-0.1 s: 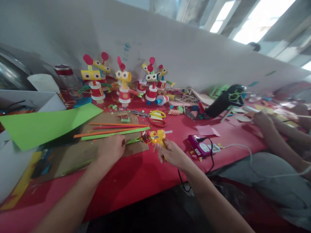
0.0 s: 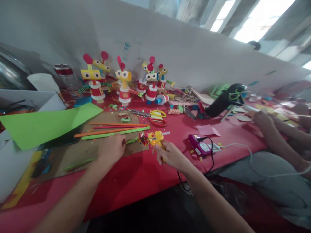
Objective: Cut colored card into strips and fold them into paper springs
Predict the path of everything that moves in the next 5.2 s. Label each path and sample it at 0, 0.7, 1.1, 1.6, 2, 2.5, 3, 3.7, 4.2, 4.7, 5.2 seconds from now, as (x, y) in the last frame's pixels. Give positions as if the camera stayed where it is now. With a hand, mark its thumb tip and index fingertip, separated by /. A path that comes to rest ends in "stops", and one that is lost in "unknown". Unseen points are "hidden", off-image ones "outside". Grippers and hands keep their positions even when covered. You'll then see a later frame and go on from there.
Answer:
yellow hot glue gun: (156, 139) (155, 140) (159, 140) (165, 138) (170, 133) (175, 135) stops
folded green paper strip: (130, 141) (130, 142) (131, 142) (131, 142) (127, 133) (127, 131) (128, 134) (125, 136) (94, 149) (124, 134) (125, 133)
left hand: (122, 144)/(124, 146) (123, 145)/(125, 147) (123, 145)/(125, 147) (123, 145)/(125, 147) (122, 136)/(122, 138) (126, 135)/(126, 136) (125, 136)/(124, 140) (124, 138)/(127, 139) (126, 139)/(129, 143) (115, 137)/(116, 141) (116, 135)/(118, 130)
right hand: (152, 144)/(155, 151) (149, 146)/(155, 152) (154, 146)/(159, 152) (161, 143)/(165, 147) (165, 135)/(165, 128) (127, 133)/(128, 135) (134, 128)/(134, 131) (132, 133)/(130, 132) (133, 137)/(133, 139) (144, 130)/(142, 132) (154, 124)/(150, 124)

